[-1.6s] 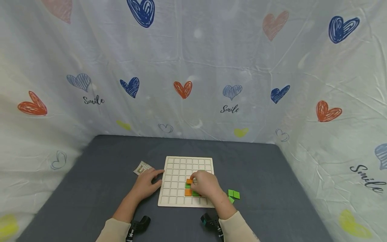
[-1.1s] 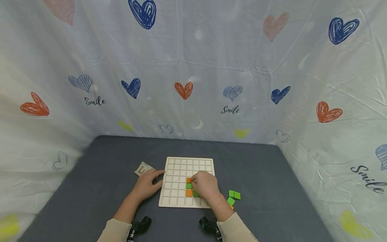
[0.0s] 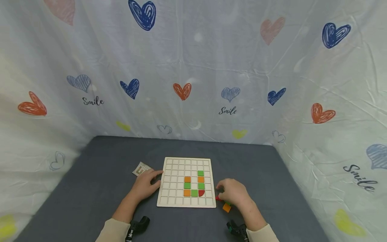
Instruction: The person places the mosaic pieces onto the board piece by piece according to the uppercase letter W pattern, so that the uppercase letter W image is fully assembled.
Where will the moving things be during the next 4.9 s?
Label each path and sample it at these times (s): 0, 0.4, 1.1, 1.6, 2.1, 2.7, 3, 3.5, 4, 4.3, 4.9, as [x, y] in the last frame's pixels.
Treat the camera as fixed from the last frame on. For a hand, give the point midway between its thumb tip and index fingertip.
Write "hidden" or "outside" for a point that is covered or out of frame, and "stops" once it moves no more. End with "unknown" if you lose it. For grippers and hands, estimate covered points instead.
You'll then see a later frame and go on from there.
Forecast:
green square tile: [229, 193] [229, 193] [229, 193] [224, 183] [192, 183] [179, 192] stops
red quarter-circle tile: [218, 198] [218, 198] [218, 198] [218, 198] [218, 198] [218, 198] [218, 198] [219, 197] [217, 187] [199, 181] [171, 190]
right hand: [217, 193] [228, 197] [230, 193] [224, 187] [193, 186] [183, 198] [182, 195] [219, 199] [216, 190] [201, 182] [173, 190]

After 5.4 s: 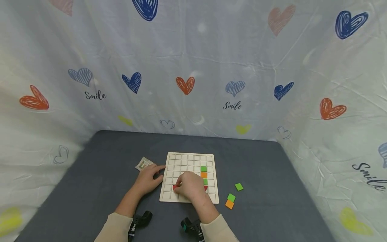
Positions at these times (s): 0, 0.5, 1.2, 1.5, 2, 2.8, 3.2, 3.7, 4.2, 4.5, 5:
green square tile: [239, 187] [239, 187] [239, 187] [238, 184] [234, 176] [179, 179] [175, 181] stops
right hand: [174, 189] [176, 184] [234, 179] [239, 185] [234, 179] [178, 181] [175, 181] [181, 181] [222, 200] [231, 209] [226, 207]

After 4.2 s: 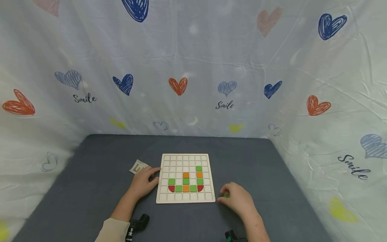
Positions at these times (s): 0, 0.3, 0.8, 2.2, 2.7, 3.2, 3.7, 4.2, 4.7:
orange square tile: [226, 202] [226, 202] [220, 199] [171, 176] stops
right hand: [218, 199] [227, 207] [223, 205] [174, 179] [172, 174] [204, 181] [227, 197] [222, 192] unknown

